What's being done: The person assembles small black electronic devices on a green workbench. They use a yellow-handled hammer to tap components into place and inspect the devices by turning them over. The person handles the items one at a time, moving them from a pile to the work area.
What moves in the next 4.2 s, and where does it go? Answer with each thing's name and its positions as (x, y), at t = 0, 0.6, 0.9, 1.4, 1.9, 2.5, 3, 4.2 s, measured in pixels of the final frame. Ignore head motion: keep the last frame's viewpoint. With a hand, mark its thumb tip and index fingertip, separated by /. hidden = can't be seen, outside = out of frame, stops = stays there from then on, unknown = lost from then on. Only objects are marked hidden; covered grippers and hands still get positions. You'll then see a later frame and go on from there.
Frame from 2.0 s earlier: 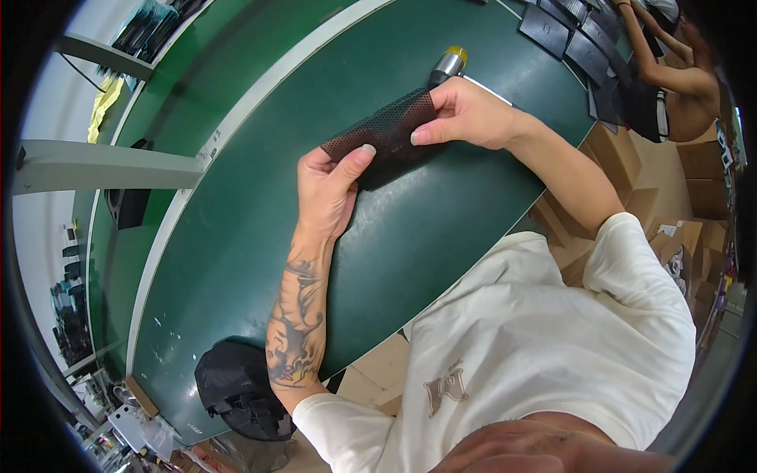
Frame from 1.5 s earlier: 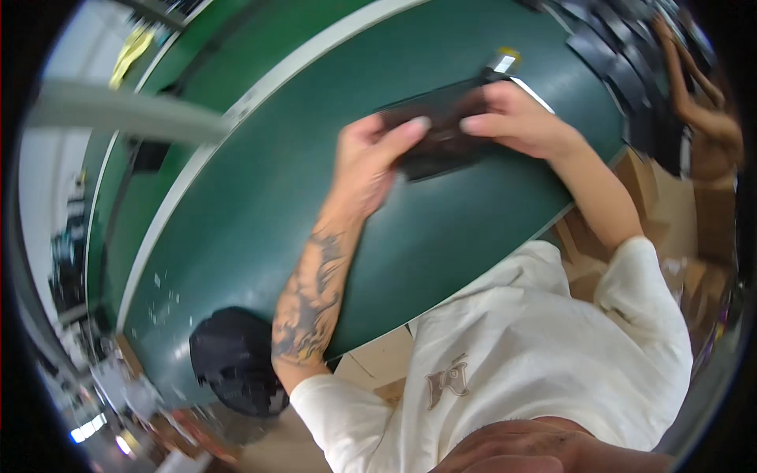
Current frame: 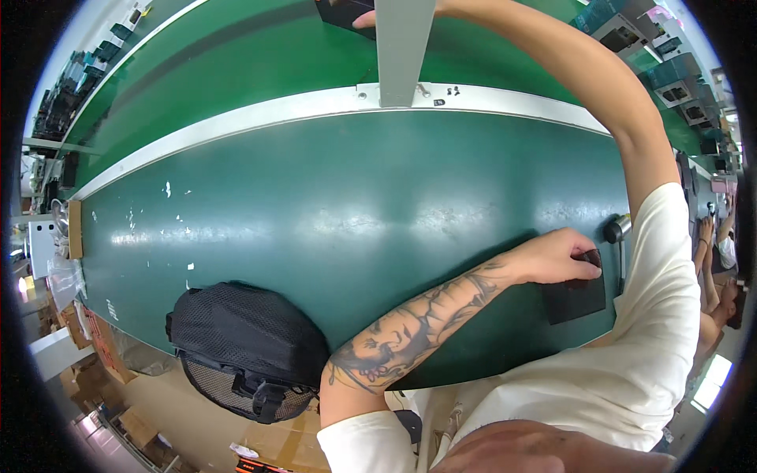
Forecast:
black mesh speaker grille: (574, 287) (542, 346) (569, 379) (629, 253) (588, 254) (567, 254) (567, 257) (562, 261)
black portable speaker with orange tab: (348, 12) (581, 164) (586, 219) (599, 281) (599, 281) (577, 262) (577, 263) (572, 270)
left hand: (596, 275)/(593, 275) (571, 337)/(573, 335) (591, 355)/(596, 344) (645, 221)/(645, 198) (506, 217)/(508, 170) (536, 231)/(525, 185) (522, 182)/(517, 152) (536, 189)/(538, 164)
right hand: (355, 27)/(352, 12) (584, 165)/(597, 81) (543, 241)/(574, 180) (656, 296)/(693, 243) (575, 285)/(588, 242) (560, 292)/(567, 239) (562, 293)/(562, 239) (554, 290)/(564, 239)

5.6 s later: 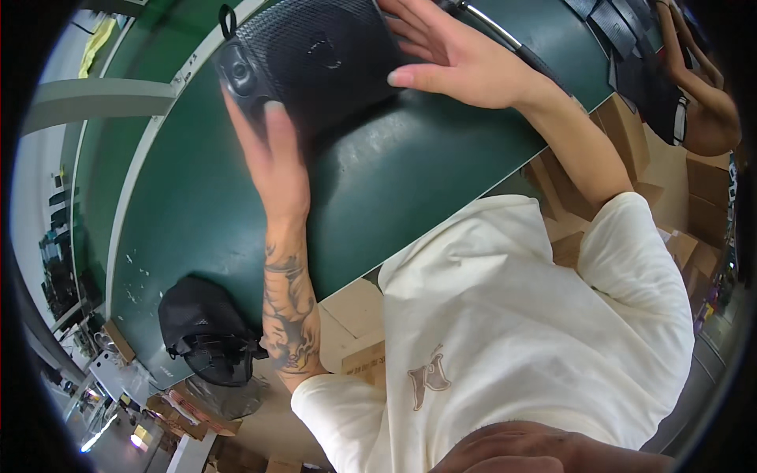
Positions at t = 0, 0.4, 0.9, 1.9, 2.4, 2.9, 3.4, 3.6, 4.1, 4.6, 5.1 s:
black mesh speaker grille: (325, 61) (348, 48) (343, 53) (363, 61) (339, 79) (350, 84) (349, 89) (341, 86) (329, 79) (353, 82) (302, 84)
black portable speaker with orange tab: (313, 69) (333, 59) (329, 65) (336, 77) (320, 58) (330, 62) (334, 68) (330, 72) (321, 70) (348, 66) (333, 62)
left hand: (269, 99)/(233, 71) (292, 88)/(255, 53) (325, 96)/(254, 52) (356, 107)/(240, 50) (332, 97)/(219, 76) (301, 95)/(224, 70) (292, 100)/(217, 66) (290, 100)/(217, 63) (296, 85)/(219, 70) (295, 95)/(221, 78) (234, 110)/(202, 77)
right hand: (393, 77)/outside (393, 77)/outside (387, 74)/outside (392, 85)/outside (369, 83)/outside (362, 62)/outside (365, 70)/outside (368, 76)/outside (361, 71)/outside (382, 75)/(355, 18) (363, 99)/outside

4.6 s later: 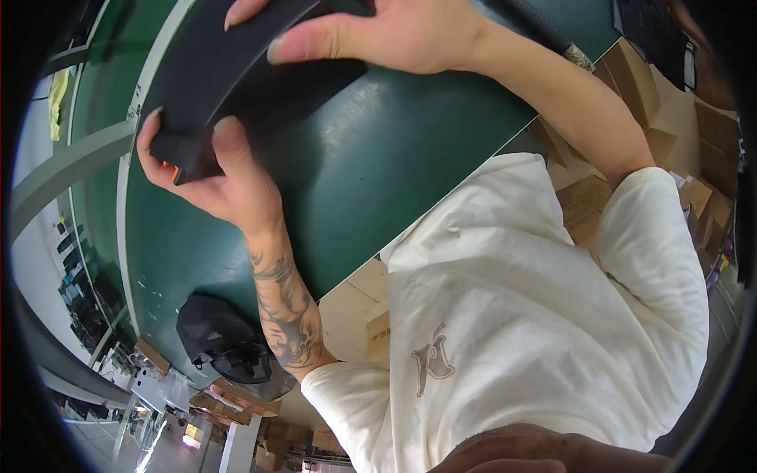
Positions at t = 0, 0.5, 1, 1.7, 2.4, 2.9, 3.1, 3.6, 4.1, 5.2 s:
black mesh speaker grille: (278, 83) (223, 104) (119, 109) (195, 103) (318, 113) (311, 133) (307, 127) (301, 104) (300, 97) (282, 123)
black portable speaker with orange tab: (248, 80) (233, 83) (211, 87) (244, 46) (293, 66) (294, 86) (293, 93) (278, 97) (286, 72) (284, 85)
left hand: (223, 114)/(149, 121) (162, 159)/(135, 124) (132, 176)/(153, 116) (198, 140)/(211, 101) (243, 142)/(174, 88) (263, 158)/(168, 97) (261, 156)/(168, 96) (245, 139)/(164, 94) (249, 131)/(191, 93) (212, 163)/(172, 101)
right hand: (299, 72)/(244, 15) (294, 100)/outside (289, 113)/outside (320, 54)/outside (358, 91)/outside (323, 145)/outside (312, 141)/outside (310, 121)/outside (330, 80)/outside (333, 112)/(289, 21)

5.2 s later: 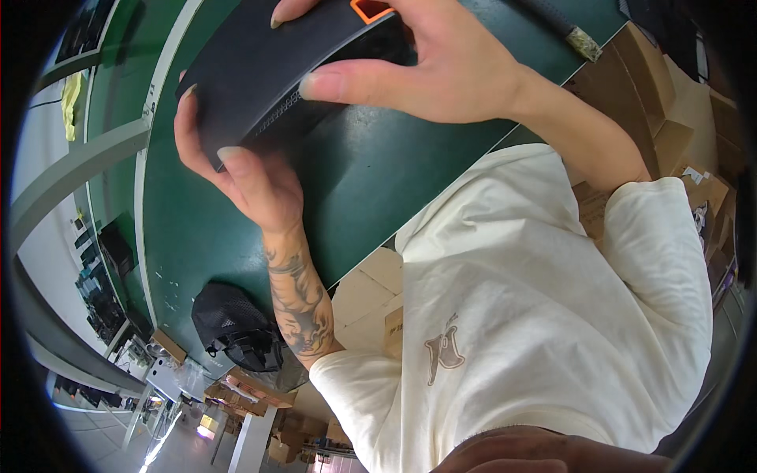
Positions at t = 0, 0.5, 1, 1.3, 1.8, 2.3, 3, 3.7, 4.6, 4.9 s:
black mesh speaker grille: (284, 112) (285, 108) (291, 97) (298, 103) (291, 72) (299, 63) (306, 65) (307, 49) (305, 46) (317, 67)
black portable speaker with orange tab: (284, 77) (276, 80) (277, 77) (281, 75) (298, 59) (308, 50) (308, 58) (313, 39) (317, 38) (317, 57)
mallet with yellow and black head: (544, 12) (544, 12) (544, 12) (544, 12) outside outside (197, 107) (106, 150) (354, 122) (337, 81)
left hand: (220, 152)/(183, 97) (192, 161)/(172, 105) (214, 156)/(182, 106) (224, 137)/(188, 104) (206, 88)/(215, 76) (221, 88)/(225, 71) (179, 135)/(217, 68) (176, 134)/(223, 59) (212, 98)/(227, 68) (208, 98)/(221, 67)
right hand: (330, 99)/(281, 18) (349, 90)/(282, 19) (335, 99)/(285, 24) (310, 85)/(280, 6) outside outside (188, 81)/(196, 75) (110, 71)/(134, 71) (371, 112)/(315, 94) (351, 81)/(294, 50)

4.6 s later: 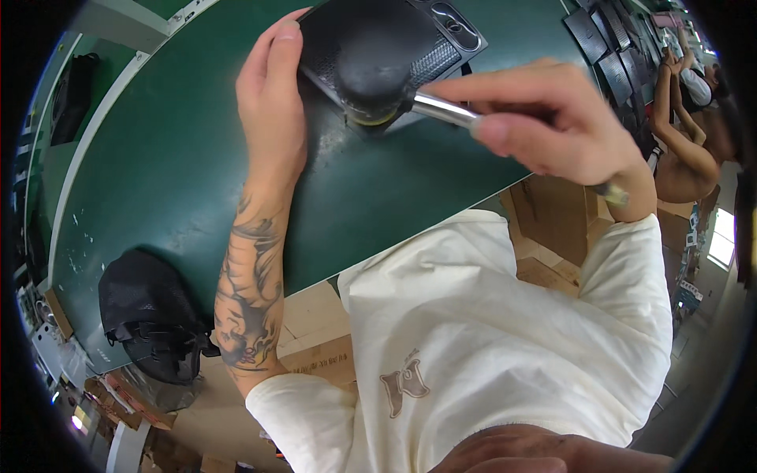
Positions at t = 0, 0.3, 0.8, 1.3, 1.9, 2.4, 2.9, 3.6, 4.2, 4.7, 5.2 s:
black mesh speaker grille: (373, 50) (369, 73) (368, 77) (367, 77) (349, 72) (365, 61) (371, 45) hidden hidden hidden hidden
black portable speaker with orange tab: (384, 50) (374, 65) (370, 68) (371, 67) (363, 66) (378, 54) (391, 43) outside outside outside outside
mallet with yellow and black head: (473, 121) (523, 89) (447, 76) (439, 55) (547, 58) (526, 46) (531, 58) stops
black portable speaker with orange tab: (73, 97) (73, 97) (73, 97) (73, 97) (73, 97) (73, 97) (73, 97) (73, 97) (73, 97) (73, 97) outside
left hand: (283, 35)/(306, 21) (280, 32)/(301, 17) (263, 39)/(297, 24) (265, 36)/(303, 24) (287, 40)/(289, 17) (389, 162)/(371, 64) (376, 112)/(380, 15) outside unknown
right hand: (498, 120)/(438, 85) (539, 95)/(466, 47) (439, 69)/(383, 44) (437, 38)/(385, 26) (538, 25)/(483, 1) (521, 49)/(514, 22) (529, 172)/(528, 154) (506, 164)/(507, 146) (505, 169)/(504, 148) (507, 181)/(506, 159) (509, 182)/(507, 161)

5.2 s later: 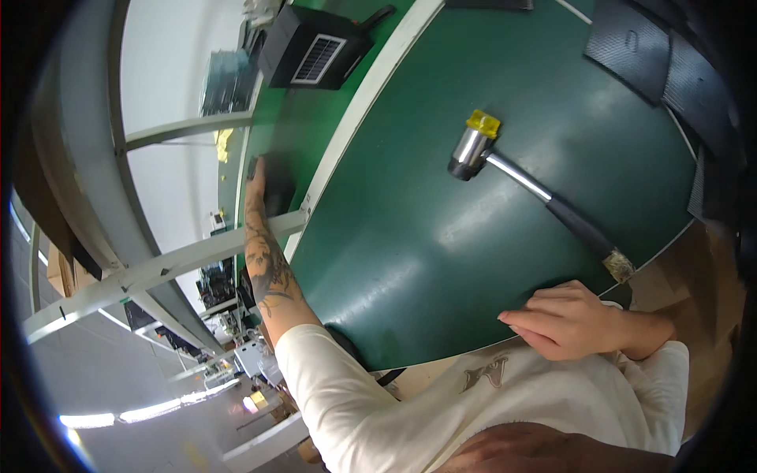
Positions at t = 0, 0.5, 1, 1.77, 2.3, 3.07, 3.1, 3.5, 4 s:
black portable speaker with orange tab: (276, 184) (313, 178) (407, 244) (419, 282) stops
black mesh speaker grille: (487, 4) (487, 4) (487, 4) outside outside (347, 366) (349, 367) (356, 381) (357, 344)
left hand: (260, 163)/(254, 171) (301, 177)/(283, 157) (379, 262)/(344, 220) (367, 248)/(369, 222) (376, 245)/(376, 224) (332, 319)/(339, 286) (332, 320)/(339, 287) (340, 333)/(349, 298) (316, 319)/(316, 277)
right hand: (519, 329)/(509, 317) (522, 314)/(512, 307) (527, 303)/(516, 294) outside outside (426, 337)/(342, 335) (427, 339)/(344, 336) (434, 349)/(357, 360) (448, 323)/(360, 301)

